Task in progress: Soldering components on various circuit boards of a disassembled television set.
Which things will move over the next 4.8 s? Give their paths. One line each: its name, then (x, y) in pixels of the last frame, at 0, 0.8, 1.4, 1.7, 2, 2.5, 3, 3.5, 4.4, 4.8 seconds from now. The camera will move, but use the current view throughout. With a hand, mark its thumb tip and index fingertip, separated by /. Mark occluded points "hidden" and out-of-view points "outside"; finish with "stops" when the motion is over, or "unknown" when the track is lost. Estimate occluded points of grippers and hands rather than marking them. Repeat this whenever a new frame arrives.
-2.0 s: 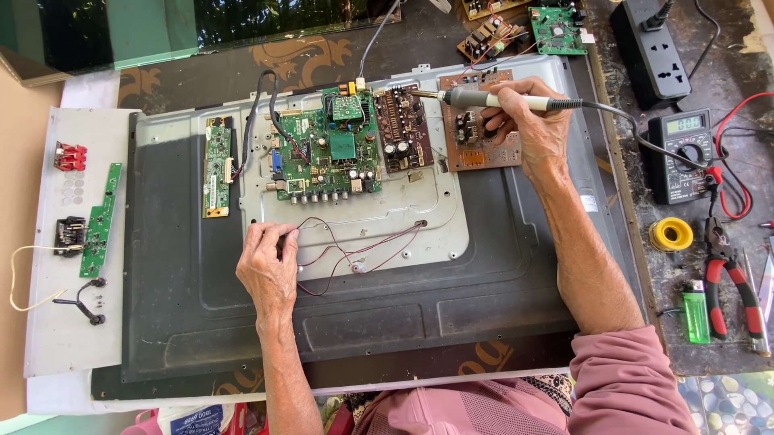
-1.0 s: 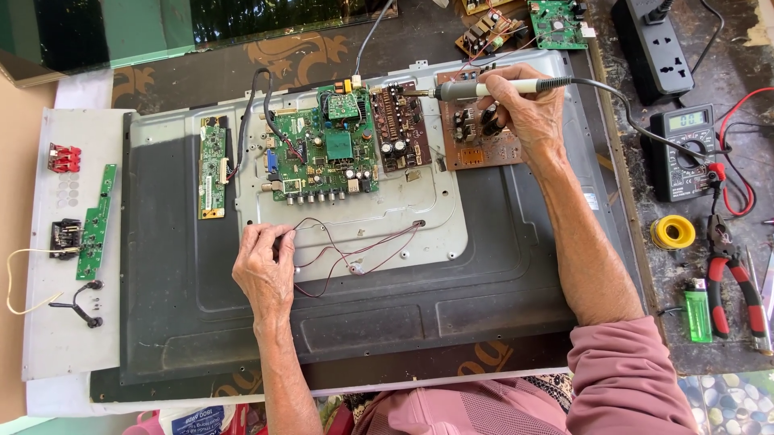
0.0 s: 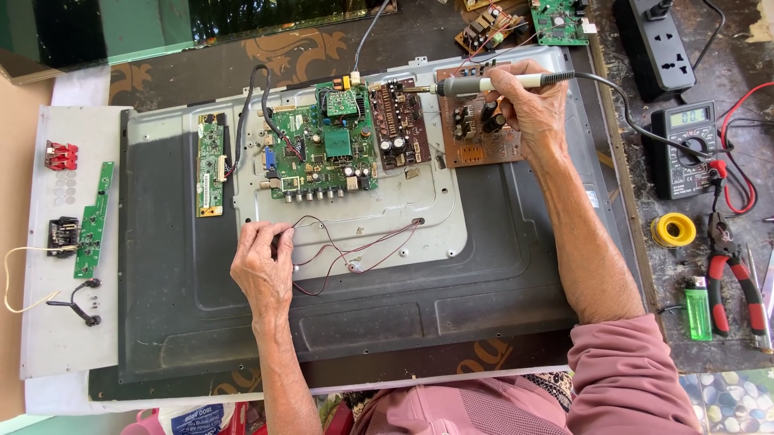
grey and white soldering iron: (480, 85) (491, 86) (483, 95) (483, 96) (490, 93) (498, 129) (494, 134) (493, 143) (511, 128) (553, 116)
right hand: (494, 72)/(497, 77) (509, 72)/(508, 81) (498, 80)/(504, 93) (498, 79)/(497, 91) (509, 77)/(506, 86) (516, 117)/(512, 121) (511, 122)/(508, 129) (507, 135)/(504, 136) (532, 119)/(527, 120) (577, 103)/(581, 110)

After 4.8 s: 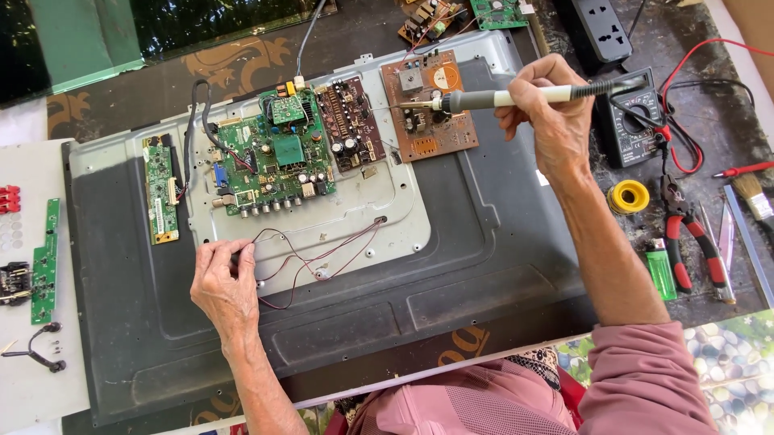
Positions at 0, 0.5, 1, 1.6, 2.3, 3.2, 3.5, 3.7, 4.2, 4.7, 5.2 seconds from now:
grey and white soldering iron: (493, 99) (501, 148) (494, 151) (493, 151) (493, 152) (508, 147) stops
right hand: (514, 84)/(519, 90) (514, 148)/(506, 142) (504, 155)/(496, 147) (506, 153)/(496, 149) (506, 155)/(496, 151) (518, 146)/(506, 144) (524, 143)/(512, 142) (527, 141)/(514, 140) (518, 143)/(514, 137) stops

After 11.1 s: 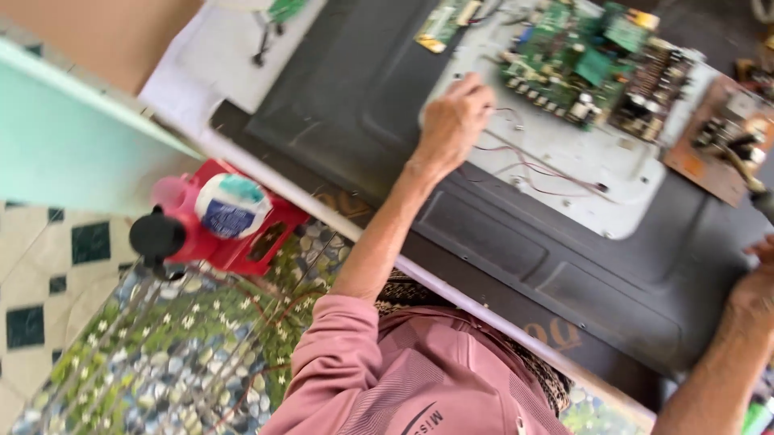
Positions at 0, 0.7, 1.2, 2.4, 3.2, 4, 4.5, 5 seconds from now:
grey and white soldering iron: hidden (728, 176) (746, 171) outside outside outside stops

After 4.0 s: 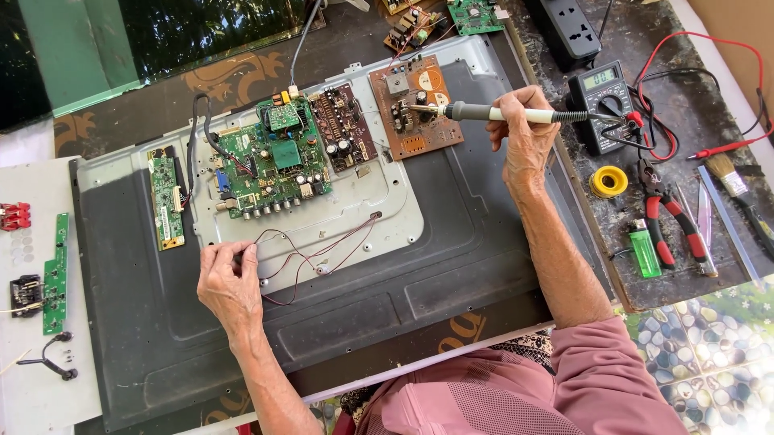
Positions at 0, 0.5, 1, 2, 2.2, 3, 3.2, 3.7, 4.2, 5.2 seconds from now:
grey and white soldering iron: (490, 114) (486, 117) (484, 119) (474, 130) (479, 125) (491, 123) (490, 122) (492, 118) (485, 118) (515, 209)
left hand: (250, 245)/(249, 247) (249, 245)/(249, 247) (249, 246)/(249, 247) (249, 245)/(248, 247) (250, 245)/(249, 248) (250, 247)/(250, 246) (248, 247)/(247, 245) (217, 260)/(214, 255) (516, 308)/(497, 294) (338, 356)/(312, 320)
right hand: (505, 93)/(498, 105) (499, 96)/(493, 107) (497, 99)/(491, 111) (485, 107)/(480, 121) (491, 104)/(485, 117) (510, 101)/(506, 119) (508, 102)/(504, 118) (510, 101)/(507, 115) (500, 100)/(498, 113) (509, 238)/(504, 224)

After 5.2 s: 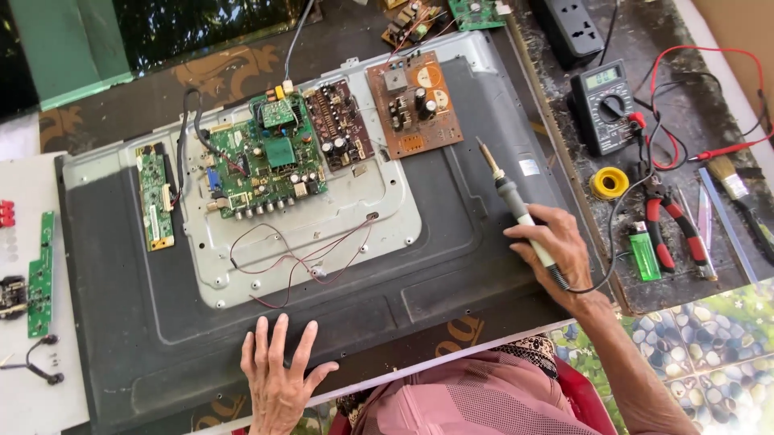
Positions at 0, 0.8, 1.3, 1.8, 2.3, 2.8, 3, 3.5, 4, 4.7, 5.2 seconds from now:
grey and white soldering iron: (520, 214) (511, 199) (511, 202) (511, 207) (519, 207) (531, 211) (550, 202) (656, 84) (589, 71) (521, 58) (502, 55)
left hand: (338, 363)/(312, 326) (342, 356)/(320, 320) (344, 355)/(322, 316) (350, 358)/(323, 319) (462, 410)/(465, 378) (555, 328)/(553, 319) (572, 325)/(565, 319) (575, 351)/(590, 354) (602, 369)/(611, 358) (586, 352)/(585, 345) (581, 350)/(579, 347)
right hand: (514, 243)/(509, 229) (504, 222)/(501, 213) (501, 226)/(498, 216) (502, 230)/(499, 216) (515, 226)/(512, 209) (532, 226)/(529, 210) (548, 219)/(541, 202) (679, 70)/(652, 78) unknown

